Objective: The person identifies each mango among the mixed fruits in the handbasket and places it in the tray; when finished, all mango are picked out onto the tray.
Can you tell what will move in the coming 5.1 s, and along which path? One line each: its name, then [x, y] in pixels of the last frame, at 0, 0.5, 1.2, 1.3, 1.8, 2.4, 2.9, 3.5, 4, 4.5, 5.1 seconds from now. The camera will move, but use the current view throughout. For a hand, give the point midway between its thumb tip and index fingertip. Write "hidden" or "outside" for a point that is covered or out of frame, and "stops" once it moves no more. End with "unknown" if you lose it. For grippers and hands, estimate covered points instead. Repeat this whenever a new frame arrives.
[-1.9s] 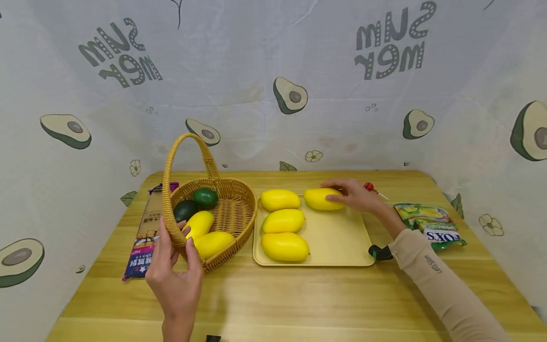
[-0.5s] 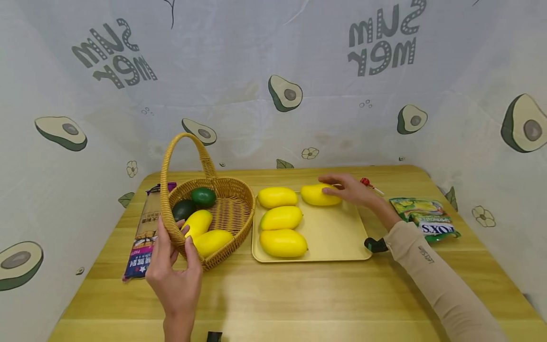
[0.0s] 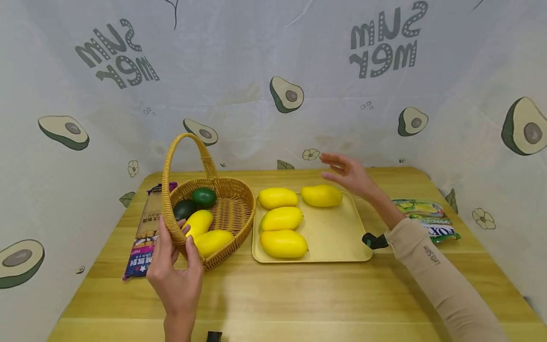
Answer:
yellow mango: [197, 223] [197, 223] [197, 223] [197, 223] [197, 223] [197, 223] [201, 222] [202, 221] [205, 214] [223, 205] [248, 196]
right hand: [333, 164] [298, 154] [242, 180] [232, 184] [208, 197] [198, 209] [208, 216] [208, 218] [216, 208] [233, 200] [266, 192]

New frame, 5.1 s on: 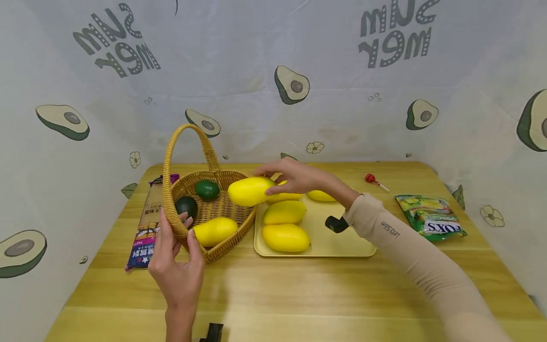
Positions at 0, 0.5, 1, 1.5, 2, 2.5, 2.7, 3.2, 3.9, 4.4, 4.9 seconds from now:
yellow mango: [251, 191] [294, 189] [322, 194] [331, 205] stops
right hand: [269, 186] [314, 186] [343, 193] [353, 202] [352, 206] [353, 207] [353, 207] [353, 207] [339, 192] [272, 205] [231, 225]

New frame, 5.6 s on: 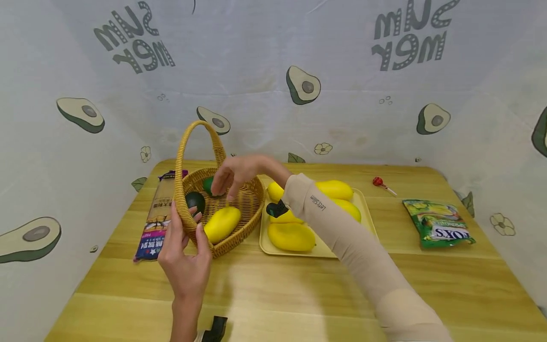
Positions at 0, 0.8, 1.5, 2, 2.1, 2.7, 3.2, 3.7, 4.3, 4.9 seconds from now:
yellow mango: [222, 224] [222, 224] [222, 225] [222, 227] [223, 228] [224, 228] [232, 210] [250, 194] [288, 197] [318, 216]
right hand: [228, 197] [224, 207] [226, 214] [227, 217] [226, 217] [229, 221] [239, 205] [258, 193] [300, 198] [330, 219]

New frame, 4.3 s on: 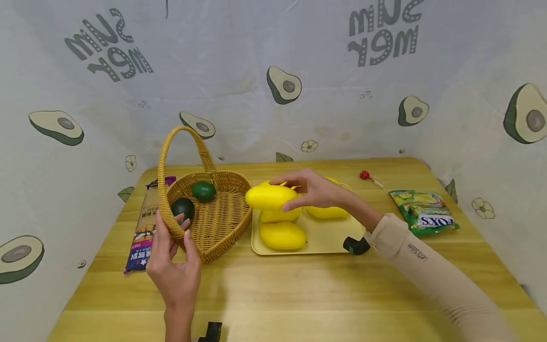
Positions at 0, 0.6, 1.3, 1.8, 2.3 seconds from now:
yellow mango: [272, 197] [303, 214] [331, 227] [331, 231] [331, 231]
right hand: [285, 197] [316, 216] [344, 229] [345, 233] [348, 234]

